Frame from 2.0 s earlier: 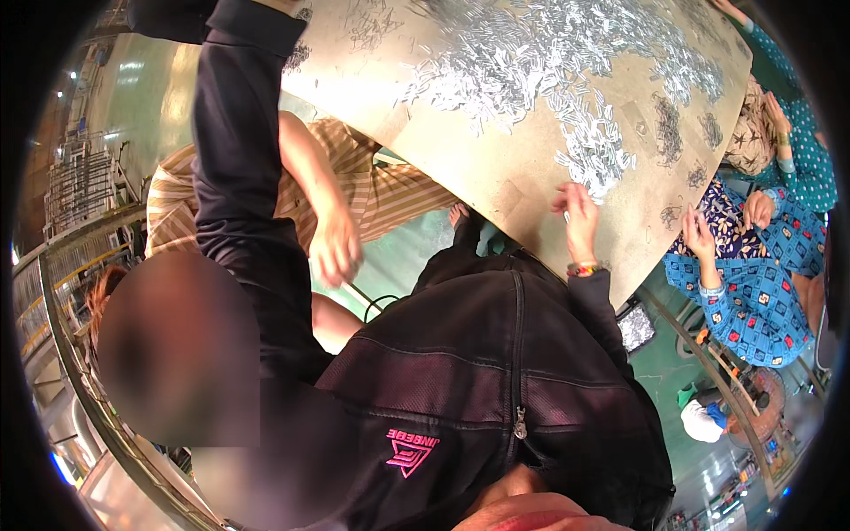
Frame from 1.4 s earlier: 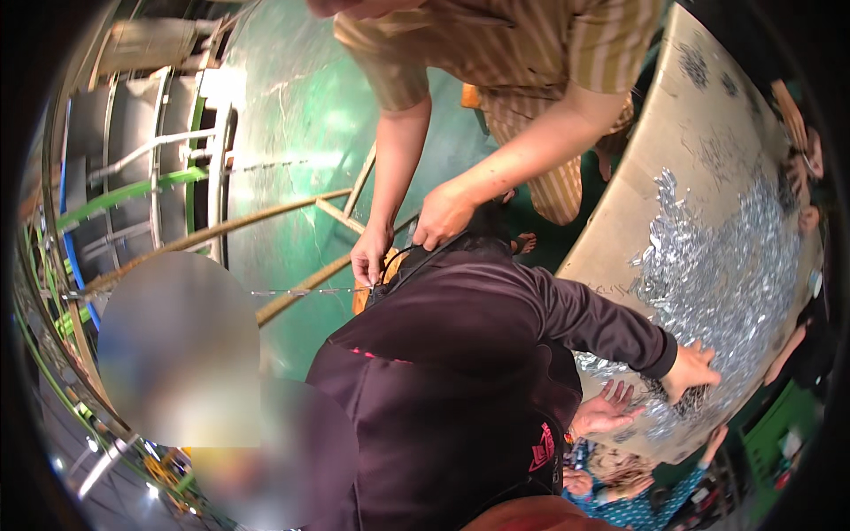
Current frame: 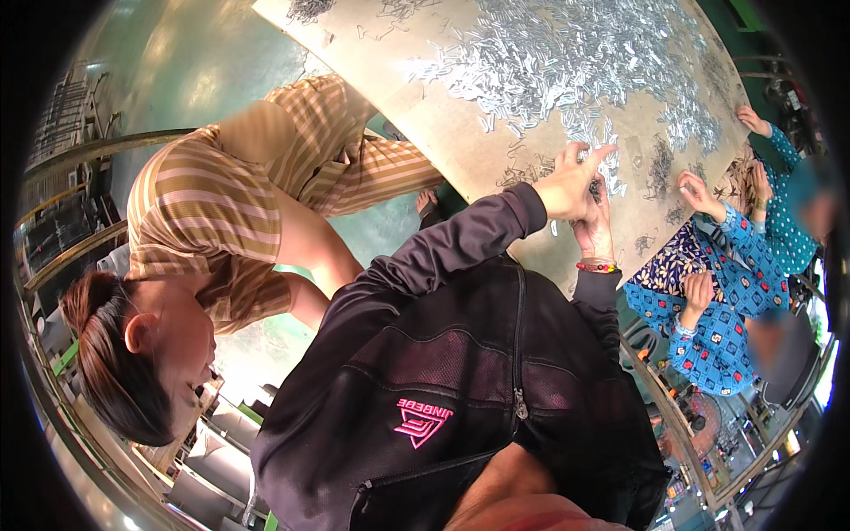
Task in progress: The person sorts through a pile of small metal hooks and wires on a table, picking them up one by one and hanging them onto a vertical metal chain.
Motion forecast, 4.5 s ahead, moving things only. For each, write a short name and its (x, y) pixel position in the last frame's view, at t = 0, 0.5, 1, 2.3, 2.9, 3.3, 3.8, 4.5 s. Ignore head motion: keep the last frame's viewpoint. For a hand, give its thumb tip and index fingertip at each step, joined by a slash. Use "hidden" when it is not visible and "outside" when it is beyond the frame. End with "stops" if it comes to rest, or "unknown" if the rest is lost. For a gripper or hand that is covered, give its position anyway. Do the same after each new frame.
tangled clump of dark wire hooks: (594, 192) (561, 173) (547, 182) (540, 177) (543, 173) (556, 167) (557, 168) (563, 174)
left hand: (591, 218)/(610, 147) (539, 138)/(544, 136) (558, 166)/(559, 150) (499, 171)/(512, 153) (511, 186)/(523, 171) (526, 192)/(530, 175) (540, 196)/(528, 173) (542, 195)/(537, 150)
right hand: (589, 191)/(593, 173) (561, 179)/(577, 168) (549, 183)/(560, 174) (561, 170)/(576, 170) (562, 171)/(576, 172) (569, 172)/(580, 171) (569, 169)/(583, 169) (577, 184)/(588, 185)

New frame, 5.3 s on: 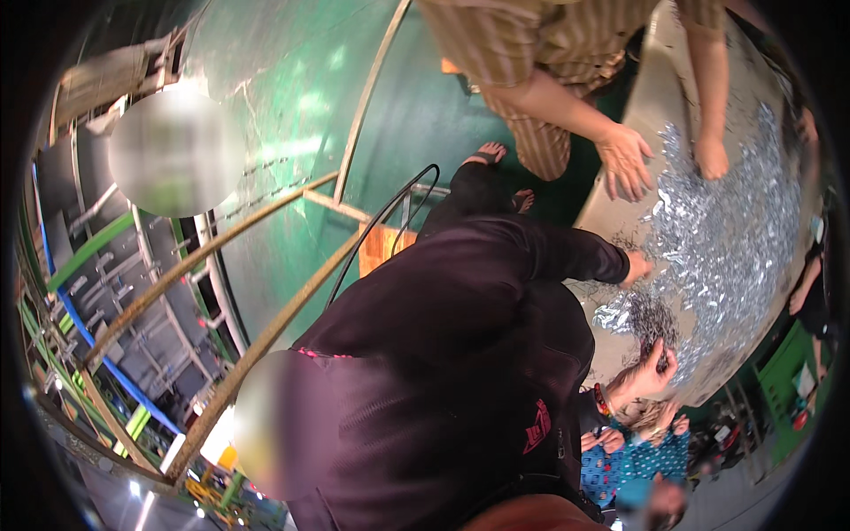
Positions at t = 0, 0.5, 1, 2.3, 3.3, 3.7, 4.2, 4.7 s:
tangled clump of dark wire hooks: (652, 327) (662, 332) (651, 322) (719, 382) (740, 180) (728, 123) stops
left hand: (622, 290)/(644, 278) (632, 304)/(655, 289) (614, 290)/(639, 273) (589, 226)/(596, 231) (567, 211)/(574, 210) (579, 265)/(584, 262) (611, 259)/(608, 251) (565, 269)/(574, 273)
right hand: (661, 340)/(665, 346) (666, 337)/(669, 342) (656, 330)/(659, 336) (722, 393)/(725, 402) (736, 232)/(742, 220) (588, 347)/(593, 344) (569, 295)/(577, 296) (588, 348)/(594, 345)

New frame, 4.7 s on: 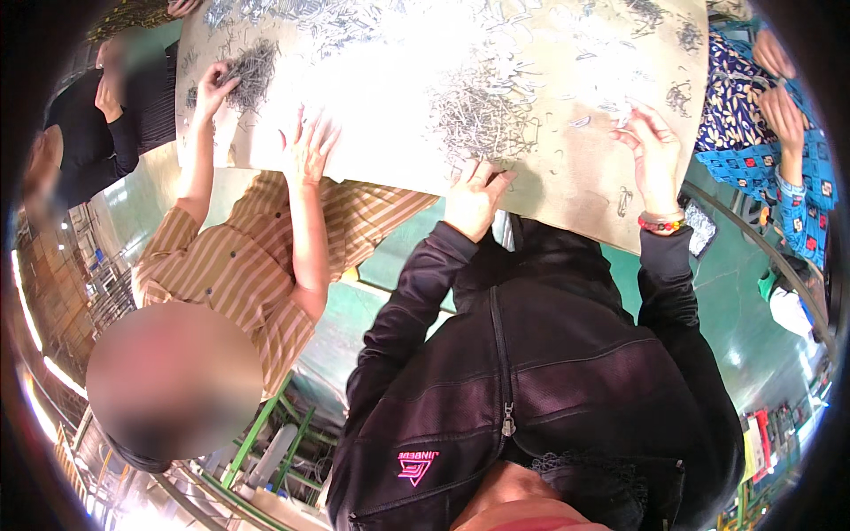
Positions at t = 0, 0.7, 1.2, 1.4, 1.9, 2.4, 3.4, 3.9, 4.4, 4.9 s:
small chain of metal hooks and plates: hidden (586, 207) (546, 250) (547, 248) (497, 250) (511, 249) (537, 240) (703, 212) (731, 224) (665, 215)
left hand: (500, 189)/(505, 174) (459, 124)/(459, 117) (537, 256)/(535, 256) (540, 261)/(535, 260) (497, 261)/(492, 255) (506, 256)/(503, 251) (531, 250)/(526, 244) (541, 108)/(529, 98) (590, 176)/(587, 169) (563, 138)/(556, 132)
right hand: (626, 123)/(622, 107) (593, 204)/(589, 189) (554, 244)/(546, 226) (556, 251)/(550, 238) (569, 175)/(564, 156) (584, 114)/(569, 104) (549, 246)/(549, 228) (710, 221)/(725, 207) (736, 238)/(749, 228) (688, 218)/(698, 199)

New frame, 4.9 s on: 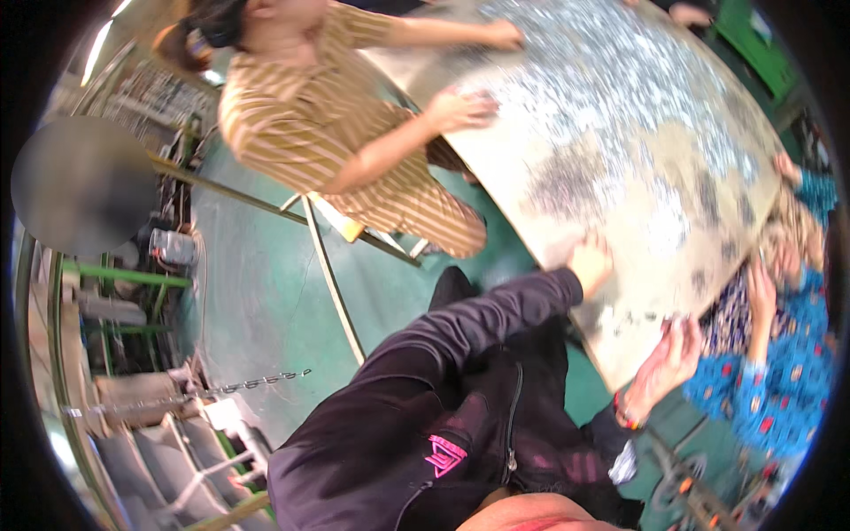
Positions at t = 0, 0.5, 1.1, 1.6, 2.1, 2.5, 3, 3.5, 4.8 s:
small chain of metal hooks and plates: (657, 319) (583, 274) (554, 257) (546, 258) (508, 252) (523, 266) (533, 274) (542, 294) (558, 273)
left hand: (597, 257)/(595, 250) (555, 236)/(557, 230) (545, 256)/(547, 249) (533, 251)/(539, 247) (501, 249)/(503, 244) (516, 264)/(517, 258) (518, 283)/(519, 274) (544, 239)/(544, 231) (548, 278)/(547, 268)
right hand: (677, 323)/(688, 312) (590, 275)/(594, 260) (558, 265)/(564, 250) (632, 247)/(639, 230) (647, 247)/(642, 237) (565, 246)/(562, 236) (540, 277)/(546, 262) (557, 289)/(563, 278) (556, 274)/(561, 262)

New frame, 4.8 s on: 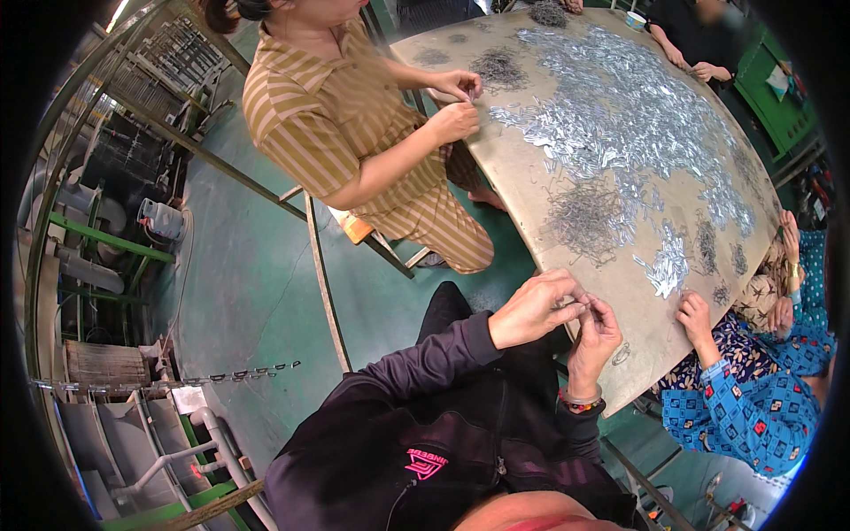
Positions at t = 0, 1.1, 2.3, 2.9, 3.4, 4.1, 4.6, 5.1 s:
small chain of metal hooks and plates: (586, 305) (561, 301) (569, 308) (552, 317) (568, 300) (559, 298) (567, 297) (561, 301)
left hand: (579, 308)/(579, 299) (551, 294)/(554, 291) (573, 265)/(564, 255) (555, 275)/(557, 269) (565, 304)/(565, 298) (552, 299)/(553, 295) (554, 303)/(557, 297) (549, 235)/(545, 228)
right hand: (582, 306)/(587, 295) (656, 288)/(660, 281) (571, 312)/(572, 301) (560, 320)/(562, 310) (570, 312)/(574, 299) (634, 262)/(632, 254) (576, 299)/(580, 285) (568, 305)/(573, 295)

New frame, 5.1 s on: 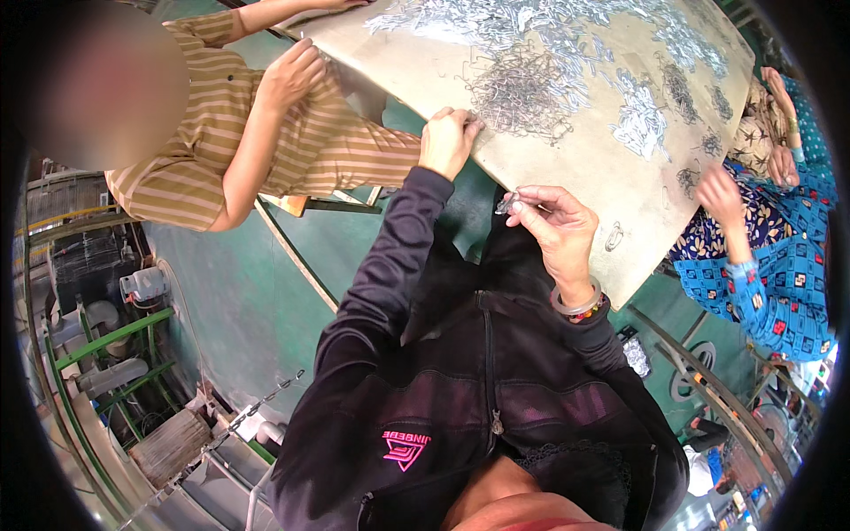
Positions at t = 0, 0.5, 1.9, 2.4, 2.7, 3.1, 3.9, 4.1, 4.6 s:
small chain of metal hooks and plates: (507, 203) (498, 207) (487, 180) (504, 197) (510, 190) (507, 198) (501, 215) (512, 199) (507, 192)
left hand: (476, 123)/(469, 117) (464, 108)/(461, 105) (477, 181)/(478, 173) (489, 197)/(487, 188) (496, 205)/(494, 193) (477, 152)/(478, 147) (503, 143)/(500, 135) (504, 197)/(503, 185) (501, 198)/(498, 188)
right hand: (519, 205)/(521, 191) (511, 202)/(510, 188) (627, 129)/(622, 123) (535, 177)/(531, 153) (521, 192)/(522, 165) (524, 203)/(526, 187) (518, 217)/(518, 202) (521, 208)/(521, 194) (511, 207)/(513, 188)

